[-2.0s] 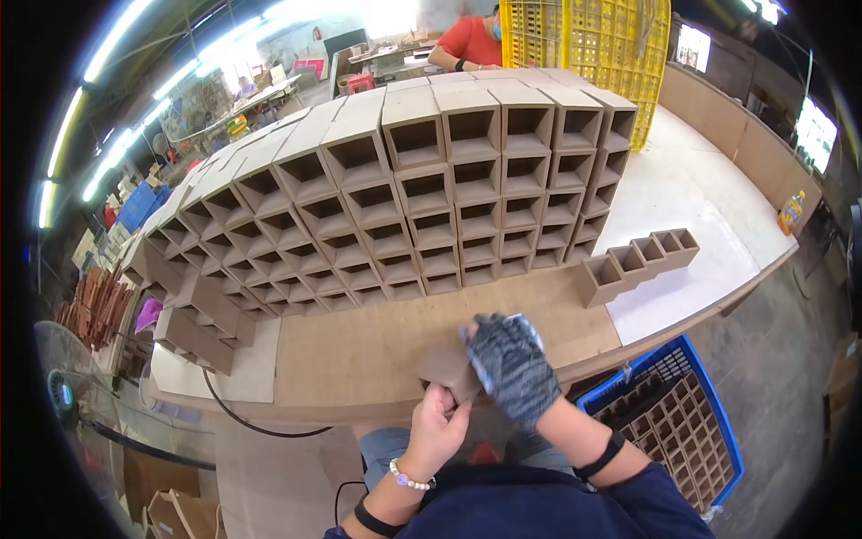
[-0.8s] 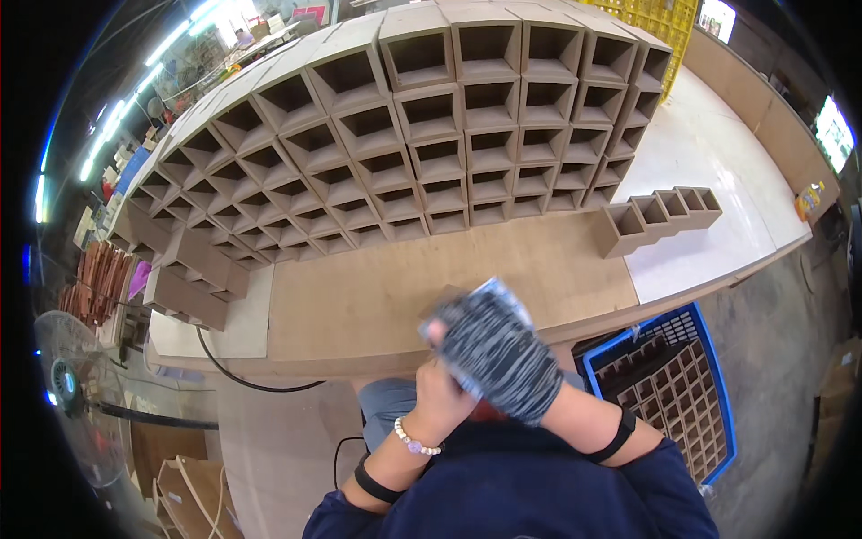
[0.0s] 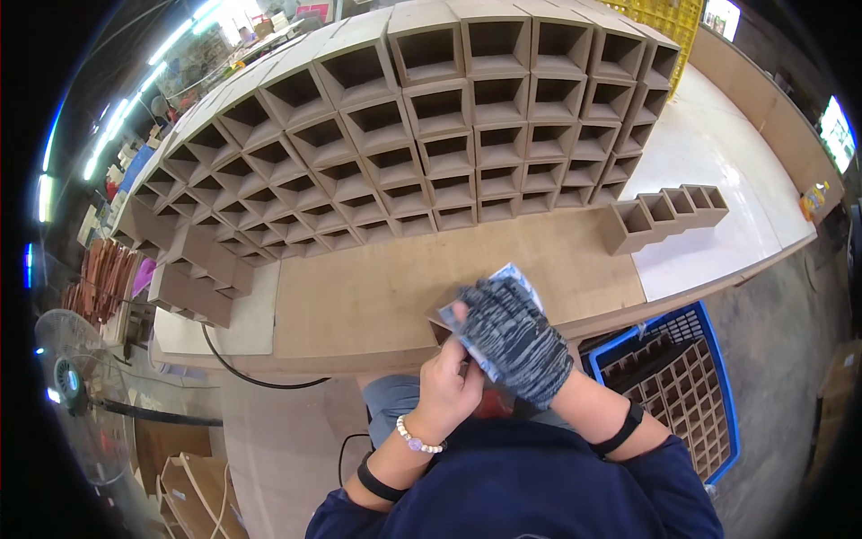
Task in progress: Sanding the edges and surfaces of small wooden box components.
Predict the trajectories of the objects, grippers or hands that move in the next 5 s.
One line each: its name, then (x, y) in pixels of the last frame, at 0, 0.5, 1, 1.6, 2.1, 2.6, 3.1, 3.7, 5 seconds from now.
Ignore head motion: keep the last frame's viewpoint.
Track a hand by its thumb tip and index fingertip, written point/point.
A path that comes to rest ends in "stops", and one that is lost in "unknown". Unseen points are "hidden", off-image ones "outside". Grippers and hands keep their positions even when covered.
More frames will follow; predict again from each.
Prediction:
small wooden box: (448, 321) (450, 312) (448, 308) (467, 323) (446, 305) (465, 324) (473, 323) (457, 320) (461, 327)
sandpaper sheet: (493, 307) (488, 286) (495, 302) (529, 276) (485, 309) (498, 297) (521, 286) (504, 309) (553, 270)
left hand: (483, 355)/(474, 334) (473, 346)/(465, 317) (482, 357)/(477, 351) (478, 351)/(474, 332) (472, 355)/(465, 328) (487, 364)/(479, 346) (489, 361)/(482, 346) (488, 362)/(482, 347) (456, 341)/(461, 327)
right hand: (481, 326)/(466, 296) (493, 309)/(480, 266) (470, 337)/(456, 308) (530, 279)/(520, 252) (474, 332)/(454, 299) (494, 310)/(482, 281) (503, 301)/(496, 271) (490, 324)/(479, 294) (561, 283)/(551, 242)

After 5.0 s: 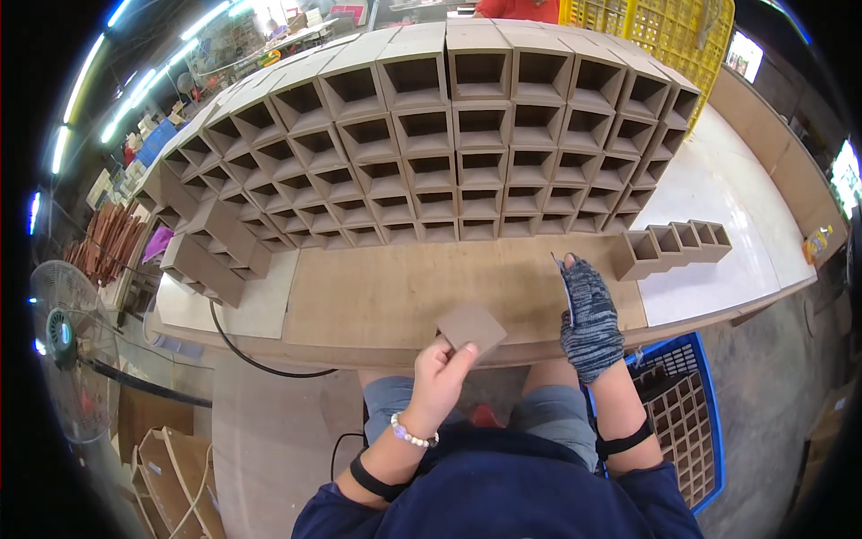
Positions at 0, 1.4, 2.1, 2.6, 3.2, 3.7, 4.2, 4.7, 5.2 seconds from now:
small wooden box: (471, 331) (483, 362) (458, 347) (457, 344) (471, 346) (473, 354) (472, 352) (471, 354) (469, 336)
sandpaper sheet: (563, 286) (529, 298) (510, 320) (504, 316) (548, 307) (519, 310) (528, 319) (536, 313) (558, 296)
left hand: (466, 344)/(471, 331) (449, 338)/(472, 336) (455, 361)/(456, 324) (459, 366)/(456, 326) (415, 332)/(451, 319) (453, 361)/(465, 331) (447, 367)/(451, 338) (441, 375)/(446, 347) (411, 332)/(446, 317)
right hand: (569, 299)/(563, 259) (511, 335)/(495, 307) (505, 344)/(489, 313) (500, 358)/(480, 320) (539, 333)/(564, 272) (507, 348)/(494, 311) (521, 319)/(510, 288) (546, 324)/(532, 283) (565, 326)/(556, 273)

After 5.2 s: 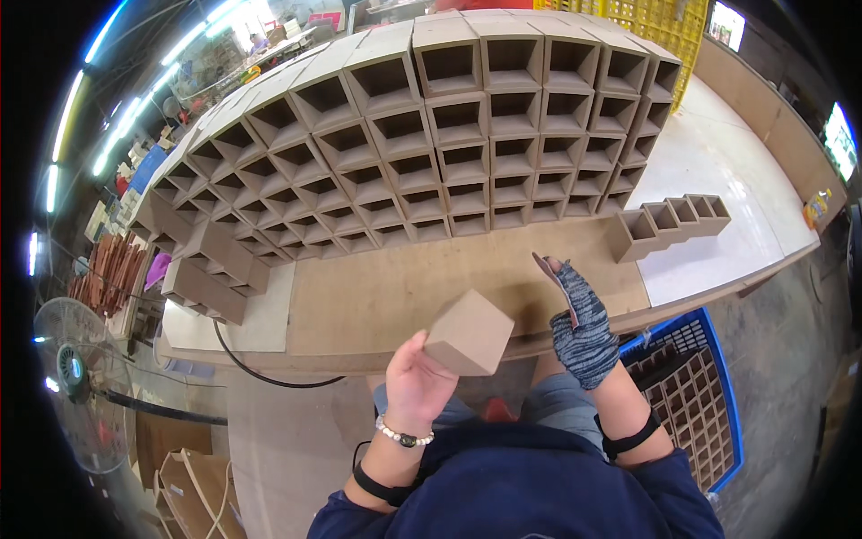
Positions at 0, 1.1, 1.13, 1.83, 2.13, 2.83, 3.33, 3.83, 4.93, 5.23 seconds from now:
small wooden box: (469, 334) (469, 342) (466, 341) (472, 304) (547, 269) (604, 240) stops
sandpaper sheet: (556, 286) (528, 305) (519, 312) (573, 283) (602, 316) (628, 295) (522, 309) (551, 326) hidden hidden
group of three wooden boxes: (700, 214) (700, 214) (700, 214) (700, 214) (700, 214) (700, 214) (691, 219) (721, 228) hidden hidden
left hand: (410, 335)/(444, 317) (458, 376)/(458, 345) (456, 376)/(456, 345) (457, 332)/(463, 317) (545, 279)/(547, 272) (623, 304)/(629, 277) (503, 317)/(502, 310) (529, 332)/(529, 317) (561, 338)/(562, 321) (569, 333)/(562, 328)
right hand: (567, 315)/(552, 263) (519, 324)/(505, 287) (515, 334)/(499, 295) (577, 311)/(579, 260) (603, 337)/(610, 292) (618, 322)/(624, 277) (688, 201)/(710, 177) (722, 227)/(747, 204) (669, 347)/(670, 344) unknown

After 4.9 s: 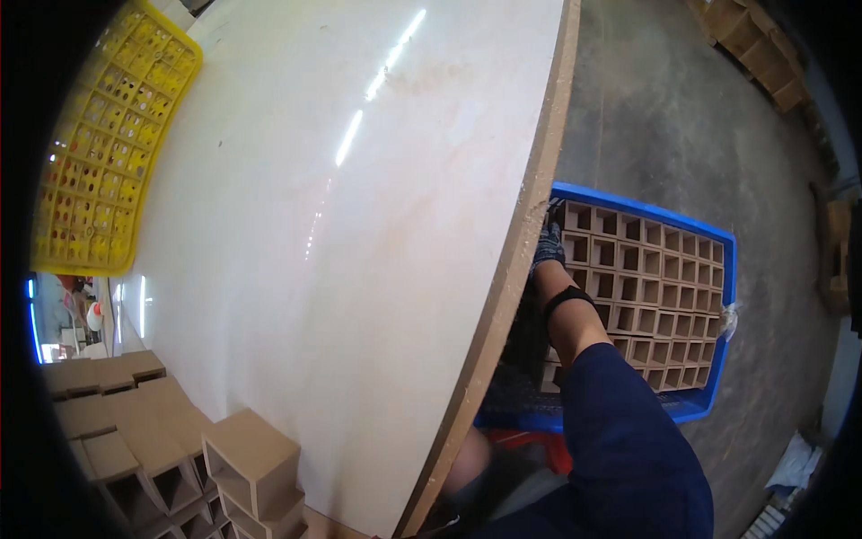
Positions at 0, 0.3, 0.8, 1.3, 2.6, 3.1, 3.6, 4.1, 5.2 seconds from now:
small wooden box: outside outside outside outside outside (514, 378) hidden hidden hidden
sandpaper sheet: hidden hidden hidden (392, 529) outside outside outside outside outside
group of wooden boxes: (253, 478) (253, 478) (253, 478) (253, 478) (461, 519) (530, 330) (518, 311) (527, 304) hidden

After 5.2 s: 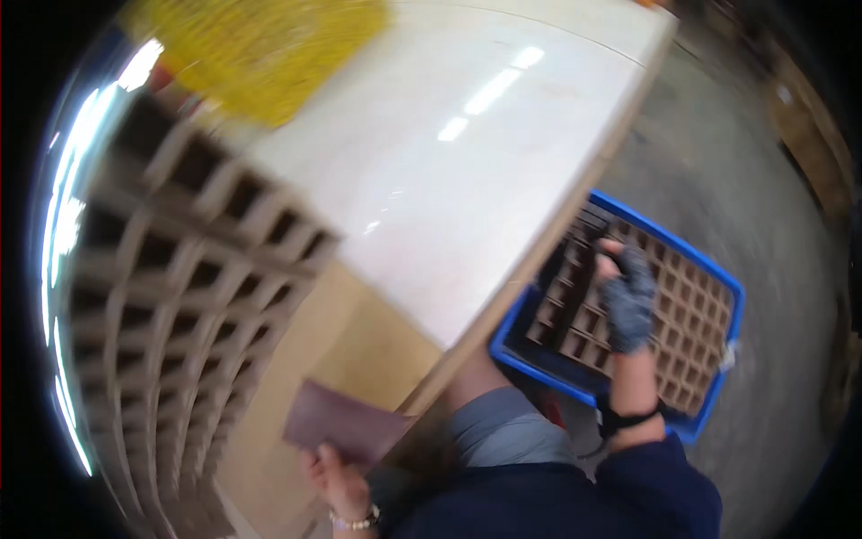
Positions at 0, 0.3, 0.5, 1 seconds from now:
sandpaper sheet: (345, 424) (399, 478) (359, 516) (344, 449)
left hand: (326, 445)/(325, 442) (366, 491)/(375, 478) (340, 521)/(352, 515) (237, 516)/(228, 510)
right hand: (602, 267)/(606, 247) (463, 499)/(430, 446) outside/(361, 505) (334, 455)/(330, 422)

